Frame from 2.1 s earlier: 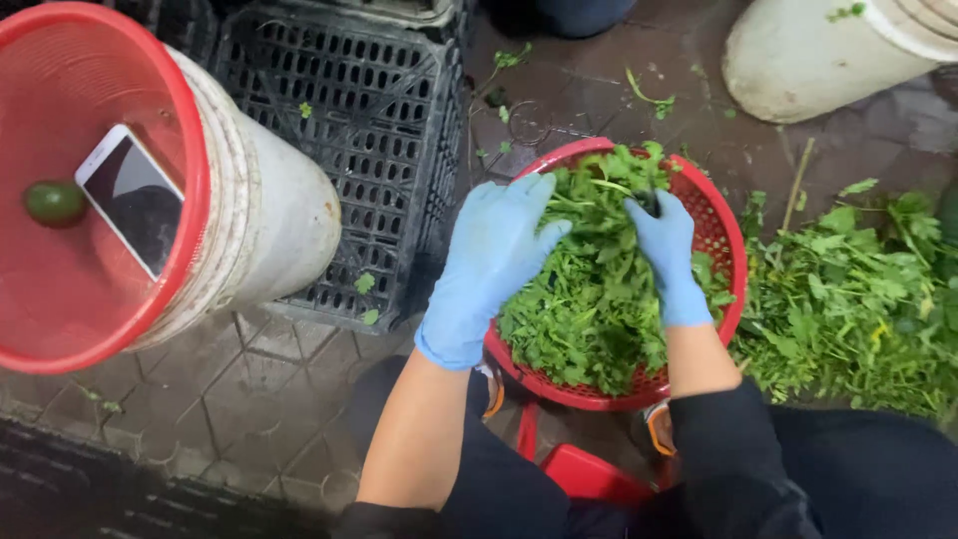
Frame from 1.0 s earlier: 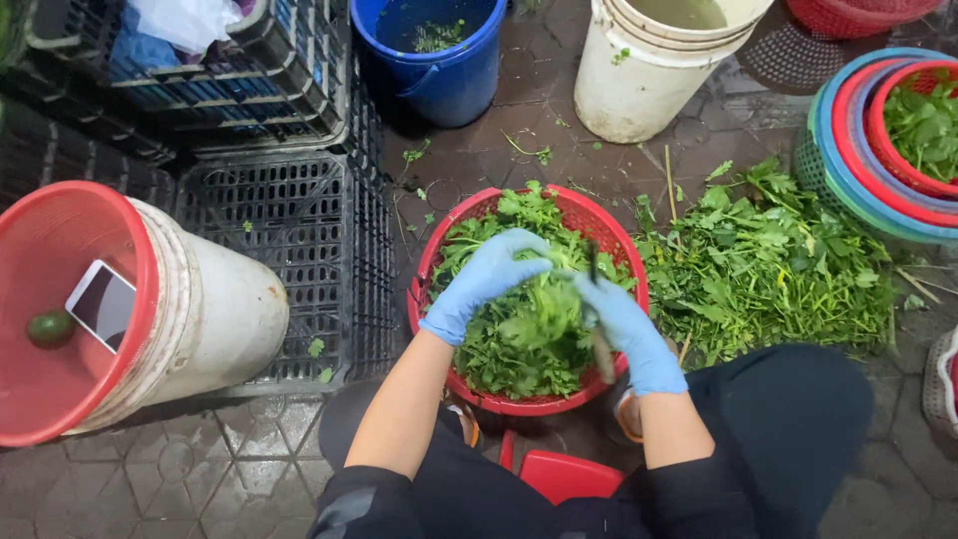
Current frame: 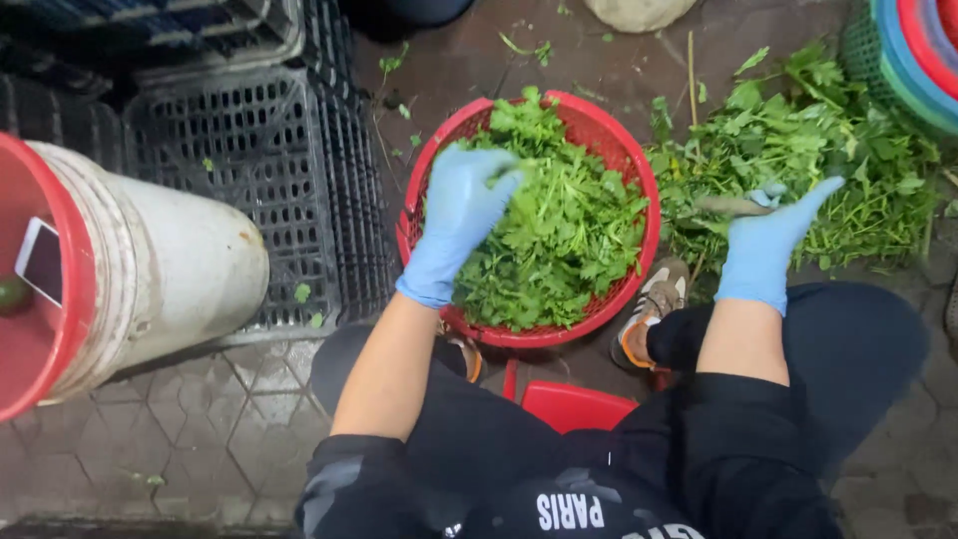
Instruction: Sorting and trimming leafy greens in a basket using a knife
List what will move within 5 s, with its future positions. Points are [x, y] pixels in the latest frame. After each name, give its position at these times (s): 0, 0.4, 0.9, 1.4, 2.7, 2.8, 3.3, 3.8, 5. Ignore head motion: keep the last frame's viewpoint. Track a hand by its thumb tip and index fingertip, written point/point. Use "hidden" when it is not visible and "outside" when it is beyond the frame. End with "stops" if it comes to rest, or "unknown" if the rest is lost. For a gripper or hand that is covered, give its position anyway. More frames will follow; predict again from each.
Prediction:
knife with wooden handle: [753, 208] [605, 219] [575, 215] [587, 228] [638, 241] [573, 263] [470, 253] [535, 235] [563, 237]
bunch of leafy greens: [546, 225] [546, 225] [525, 223] [518, 223] [527, 220] [527, 220] [535, 208] [515, 224] [512, 230]
left hand: [527, 169]/[522, 167] [456, 159]/[435, 128] [455, 166]/[438, 140] [538, 207]/[534, 188] [479, 153]/[461, 130] [447, 144]/[430, 121] [386, 153]/[367, 126] [436, 169]/[424, 143] [522, 207]/[519, 188]
right hand: [841, 181]/[803, 177] [586, 210]/[585, 202] [544, 217]/[548, 210] [560, 191]/[563, 197] [644, 191]/[643, 200] [548, 224]/[555, 222] [456, 256]/[462, 250] [494, 217]/[501, 204] [541, 187]/[534, 205]

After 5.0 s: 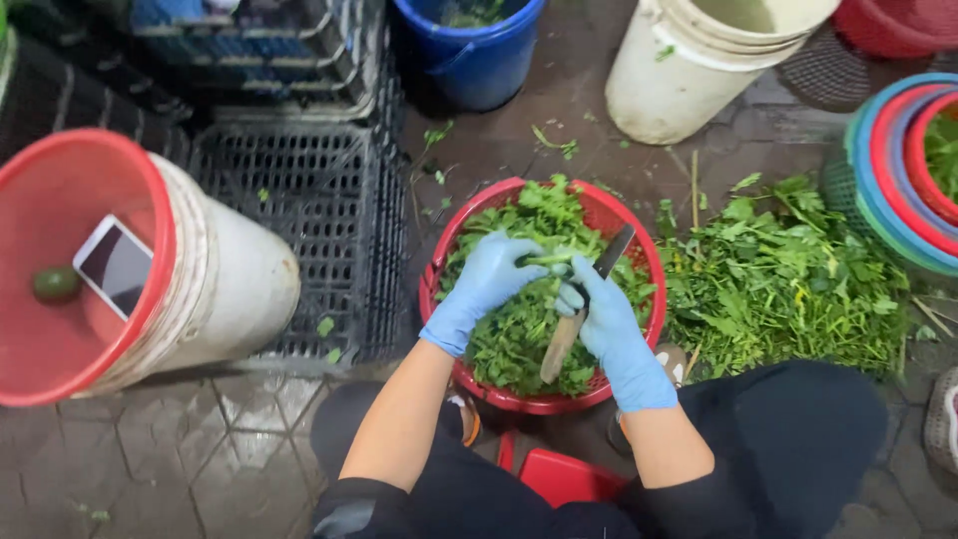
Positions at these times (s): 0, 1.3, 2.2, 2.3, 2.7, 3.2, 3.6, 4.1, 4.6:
knife with wooden handle: [585, 299] [649, 315] [563, 319] [577, 298] [606, 272] [535, 340] [484, 319] [496, 301] [573, 311]
bunch of leafy greens: [539, 287] [540, 281] [523, 282] [517, 278] [525, 278] [545, 276] [549, 276] [551, 273] [533, 278]
left hand: [546, 269]/[545, 253] [484, 231]/[469, 208] [468, 237]/[450, 225] [474, 240]/[461, 219] [471, 243]/[459, 222] [463, 245]/[452, 224] [457, 238]/[446, 216] [465, 231]/[453, 210] [540, 273]/[519, 267]
right hand: [570, 253]/[562, 268] [663, 266]/[657, 261] [528, 329]/[558, 302] [543, 306]/[551, 296] [584, 272]/[594, 255] [514, 341]/[522, 329] [474, 317]/[479, 312] [477, 301]/[485, 302] [552, 282]/[559, 288]

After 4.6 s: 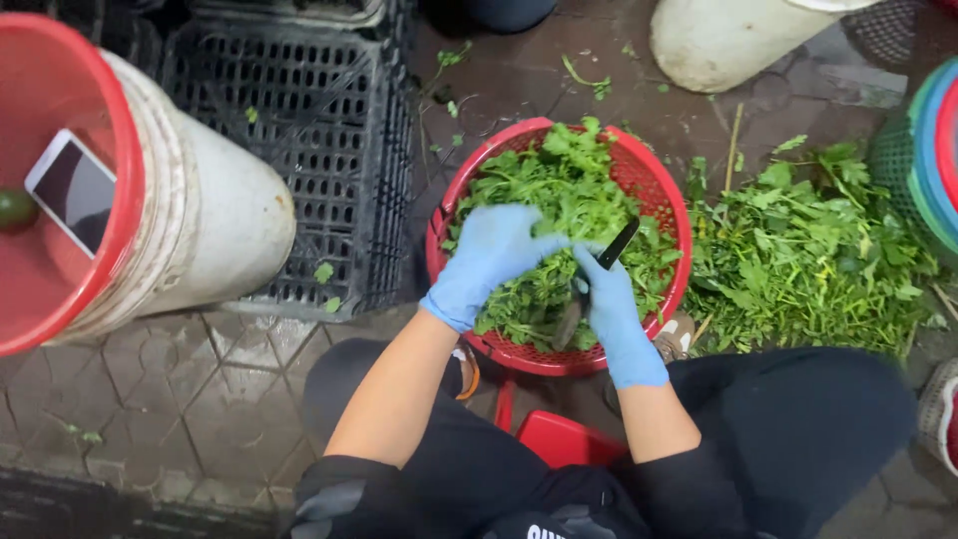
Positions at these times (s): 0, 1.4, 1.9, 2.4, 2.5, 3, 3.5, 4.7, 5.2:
knife with wooden handle: [593, 279] [616, 295] [653, 295] [645, 272] [654, 272] [720, 299] [603, 284] [699, 287] [524, 316]
bunch of leafy greens: [554, 240] [571, 251] [559, 247] [575, 246] [568, 246] [567, 240] [567, 240] [567, 240] [572, 231]
left hand: [568, 238]/[542, 227] [604, 255]/[594, 260] [610, 244]/[595, 227] [611, 251]/[605, 241] [610, 254]/[604, 241] [564, 240]/[566, 229] [511, 196]/[494, 160] [501, 207]/[479, 196] [491, 206]/[472, 189]
right hand: [574, 245]/[580, 252] [611, 259]/[614, 236] [671, 250]/[675, 228] [599, 262]/[621, 239] [617, 254]/[627, 243] [751, 262]/[739, 252] [577, 277]/[577, 269] [740, 244]/[749, 237] [507, 317]/[503, 315]

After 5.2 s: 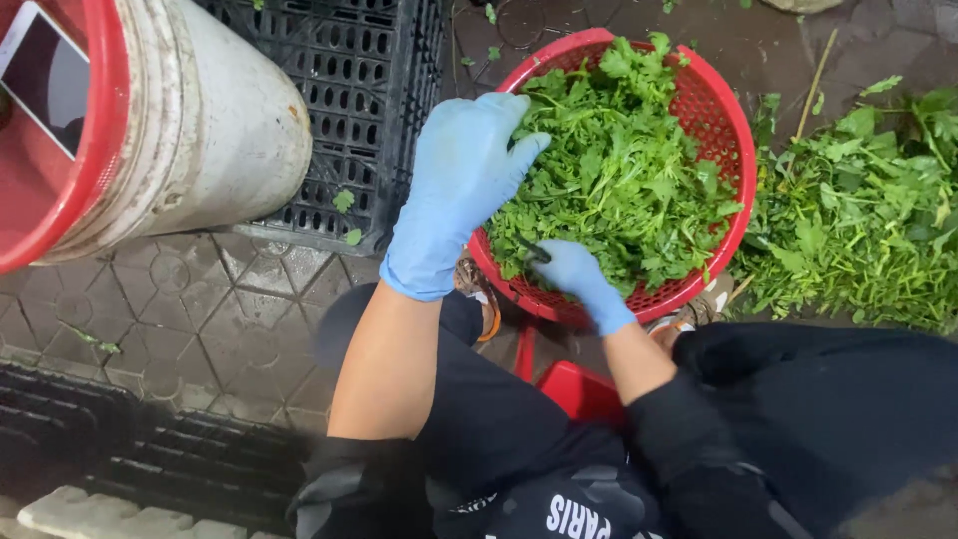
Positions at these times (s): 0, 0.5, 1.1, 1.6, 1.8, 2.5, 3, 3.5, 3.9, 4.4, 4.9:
knife with wooden handle: [552, 264] [553, 256] [696, 255] [691, 279] [692, 275] [714, 276] [582, 250] [608, 261] [670, 253] [808, 249] [591, 267]
bunch of leafy greens: [617, 172] [617, 176] [621, 194] [641, 210] [643, 212] [633, 187] [620, 174] [617, 173] [620, 184] [633, 187] [628, 172]
left hand: [543, 137]/[521, 115] [554, 133]/[526, 115] [659, 202]/[653, 182] [679, 212]/[665, 208] [690, 221]/[679, 214] [586, 133]/[567, 87] [564, 130]/[549, 90] [572, 128]/[557, 87] [584, 156]/[572, 127] [583, 185]/[554, 167] [579, 167]/[559, 148]
right hand: [534, 263]/[530, 260] [539, 261]/[546, 262] [712, 197]/[692, 203] [707, 211]/[706, 189] [713, 207]/[709, 198] [719, 210]/[720, 206] [558, 246]/[572, 251] [565, 232]/[571, 237] [666, 220]/[650, 234] [907, 231]/[874, 221] [544, 262]/[553, 226]

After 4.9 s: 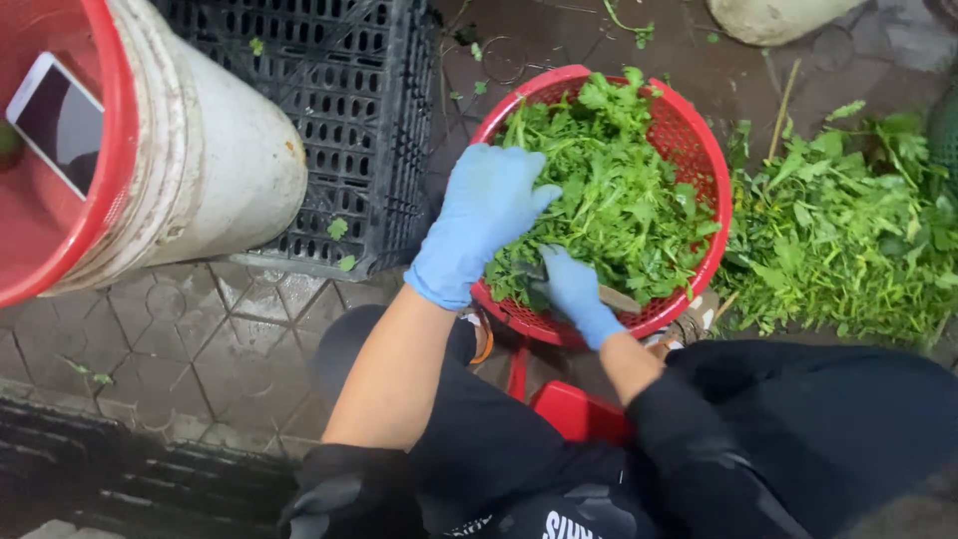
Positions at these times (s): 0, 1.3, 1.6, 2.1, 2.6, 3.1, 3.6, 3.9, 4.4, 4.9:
knife with wooden handle: [576, 286] [696, 248] [694, 232] [665, 227] [689, 287] [738, 292] [591, 217] [620, 254] [653, 272] [662, 282]
bunch of leafy greens: [606, 195] [583, 207] [583, 207] [586, 207] [600, 217] [624, 226] [598, 210] [592, 212] [619, 227] [646, 239]
left hand: [554, 190]/[536, 173] [507, 174]/[494, 145] [514, 173]/[503, 142] [532, 172]/[519, 143] [676, 258]/[689, 208] [596, 199]/[594, 157] [549, 170]/[542, 134] [546, 170]/[539, 137] [614, 235]/[596, 237] [624, 209]/[607, 187]
right hand: [531, 282]/[539, 247] [646, 240]/[658, 242] [662, 220]/[670, 223] [628, 222]/[642, 223] [691, 259]/[665, 264] [786, 248]/[768, 246] [561, 215]/[585, 204] [581, 229]/[587, 224] [606, 264]/[616, 247] [700, 232]/[655, 217]

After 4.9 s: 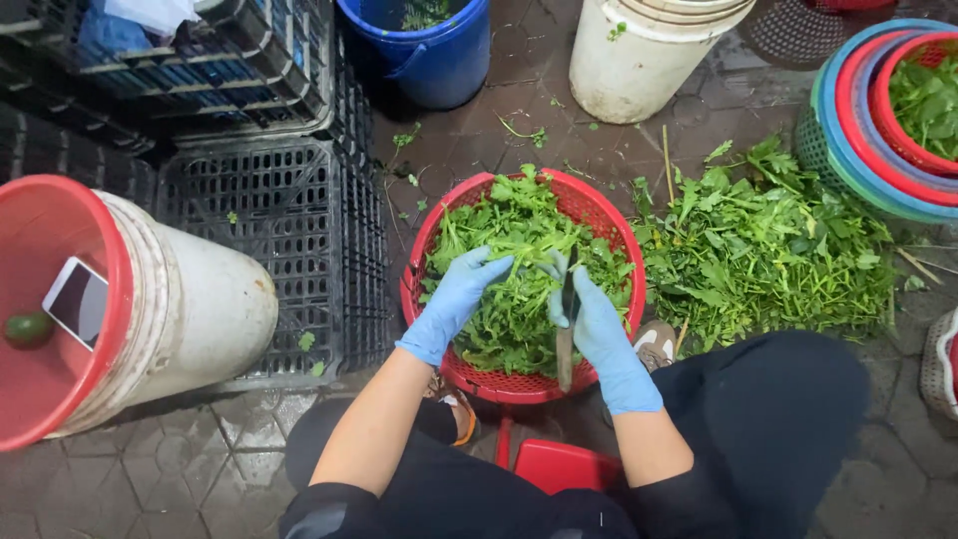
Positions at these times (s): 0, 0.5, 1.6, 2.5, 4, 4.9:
knife with wooden handle: [567, 311] [560, 312] [603, 326] [560, 304] [582, 265] [574, 299]
left hand: [519, 262]/[509, 249] [541, 270]/[541, 253] [467, 294]/[465, 274] [524, 294]/[523, 245] [488, 303]/[474, 275] [524, 288]/[509, 251]
right hand: [580, 263]/[547, 262] [560, 282]/[554, 261] [591, 270]/[594, 271] [538, 266]/[543, 269] [562, 266]/[571, 259] [544, 275]/[550, 267]

